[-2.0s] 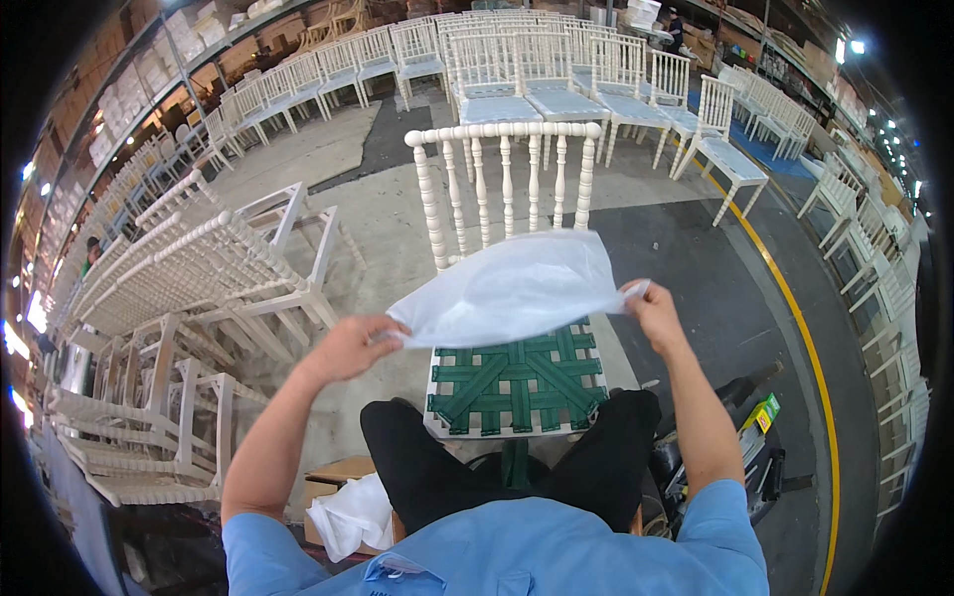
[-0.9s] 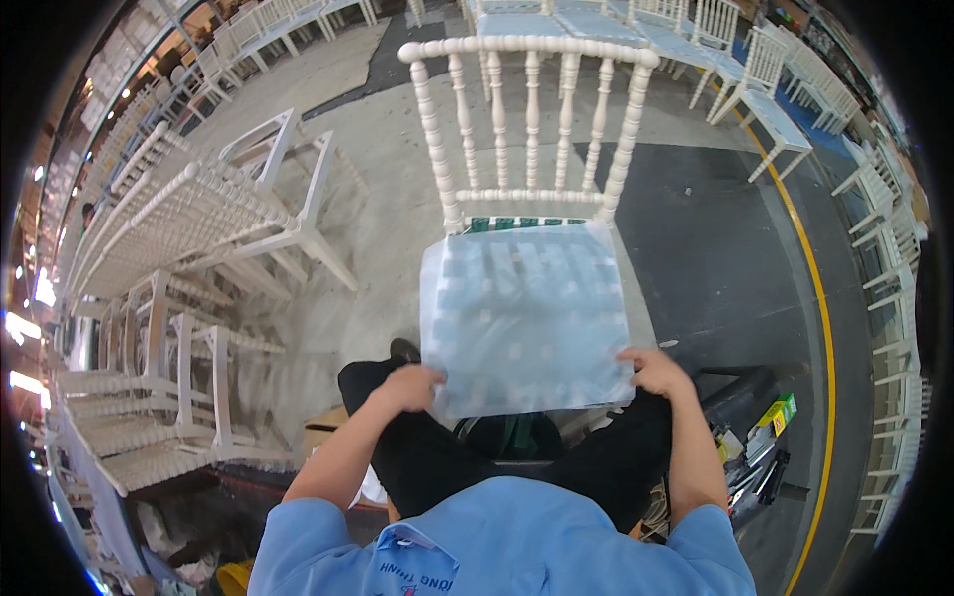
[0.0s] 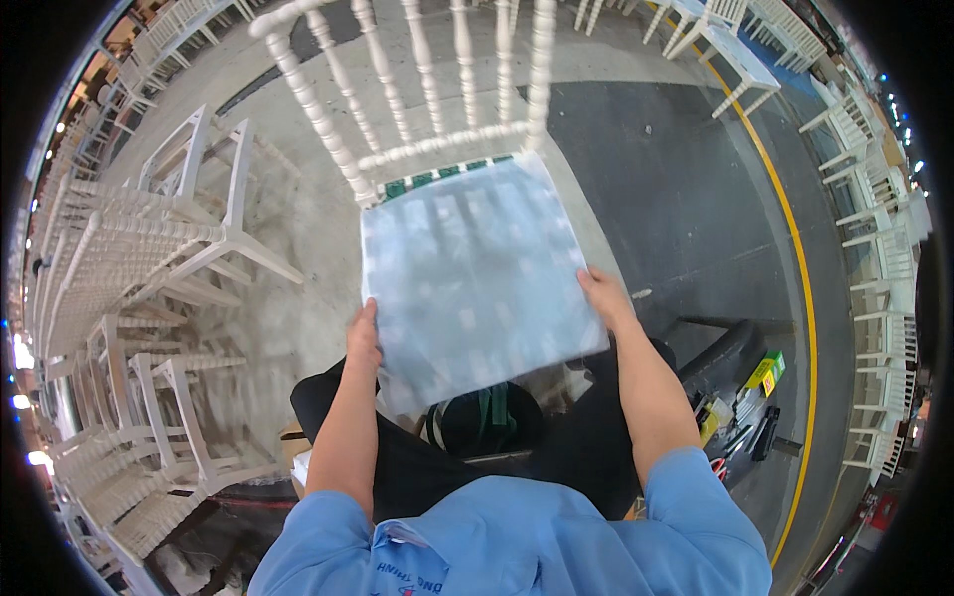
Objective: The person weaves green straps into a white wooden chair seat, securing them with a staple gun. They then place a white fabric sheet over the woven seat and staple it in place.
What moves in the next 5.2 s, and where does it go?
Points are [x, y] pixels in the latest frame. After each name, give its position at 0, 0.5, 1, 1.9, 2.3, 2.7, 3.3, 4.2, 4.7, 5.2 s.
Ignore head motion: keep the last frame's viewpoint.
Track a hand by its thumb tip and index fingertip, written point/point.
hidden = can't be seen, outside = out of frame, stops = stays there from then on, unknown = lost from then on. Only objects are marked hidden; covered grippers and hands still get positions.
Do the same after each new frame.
yellow pneumatic staple gun: [710, 417] [710, 417] [710, 417] [710, 417] [702, 428] [717, 398] [636, 326] [624, 274] [613, 266] [596, 226]
left hand: [372, 296]/[375, 299] [366, 282]/[363, 285] [368, 279]/[348, 267] [576, 337]/[588, 312] [579, 338]/[588, 311] unknown
right hand: [578, 269]/[574, 271] [588, 295]/[594, 296] [591, 307]/[597, 307] [621, 311]/[627, 306] [701, 430]/[706, 432] [702, 403]/[718, 383] [648, 335]/[620, 313] [639, 287]/[602, 264] [629, 276]/[595, 258] [609, 248]/[577, 224]

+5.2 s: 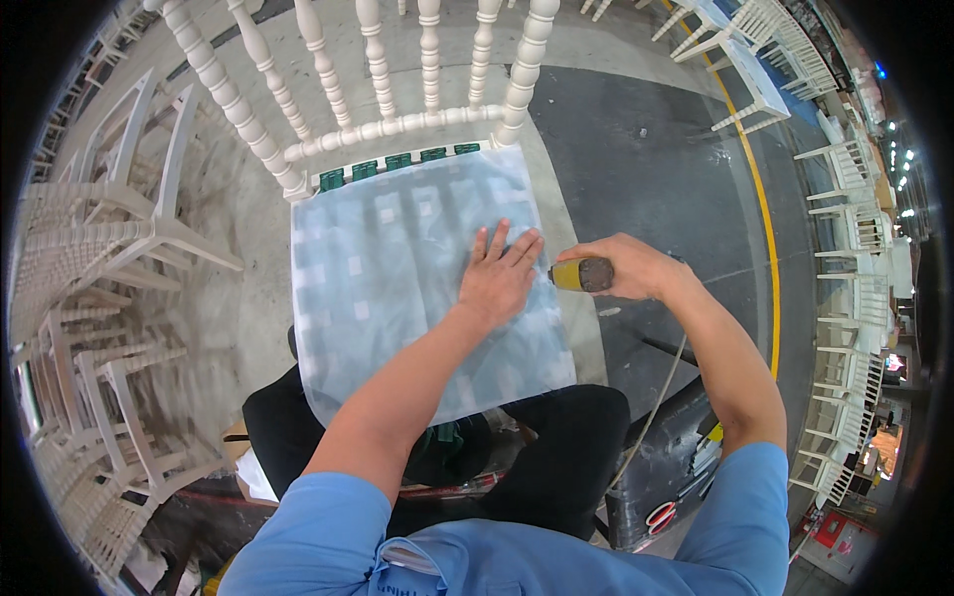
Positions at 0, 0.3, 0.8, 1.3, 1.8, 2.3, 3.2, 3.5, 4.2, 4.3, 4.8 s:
white fabric sheet: [422, 280] [422, 280] [422, 280] [419, 281] [420, 282] [423, 282] [427, 283] [432, 272] [449, 238] stops
white wooden chair with green woven seat: [402, 174] [402, 174] [402, 174] [402, 174] [402, 174] [402, 174] [402, 174] [405, 168] [408, 143] stops
yellow pneumatic staple gun: [584, 274] [584, 265] [569, 222] [573, 184] [555, 177] [558, 153] [699, 283] [693, 477] [656, 559] [657, 557] [641, 530]
left hand: [528, 275]/[537, 240] [525, 268]/[534, 236] [519, 239]/[524, 207] [514, 214]/[517, 185] [513, 211]/[515, 183] [505, 191]/[507, 166] [372, 239]/[359, 211] [309, 359]/[316, 357] [371, 354]/[361, 354] [378, 348]/[366, 351] [395, 373]/[393, 380]
right hand: [592, 293]/[560, 260] [593, 286]/[559, 251] [584, 249]/[548, 215] [583, 221]/[552, 182] [567, 211]/[545, 179] [549, 183]/[548, 165] [672, 283]/[675, 263] [678, 450]/[685, 425] [644, 523]/[659, 497] [644, 525]/[658, 500] [626, 500]/[637, 475]

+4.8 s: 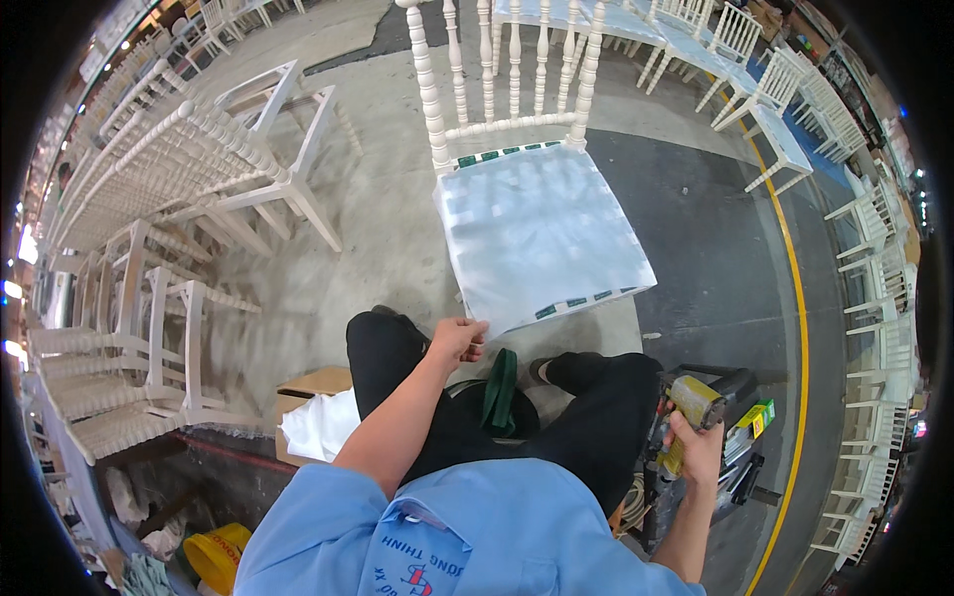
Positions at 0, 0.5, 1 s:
white fabric sheet: [540, 235] [544, 217] [546, 214]
left hand: [486, 320]/[481, 330] [487, 260]/[477, 264] [504, 224]/[484, 210]

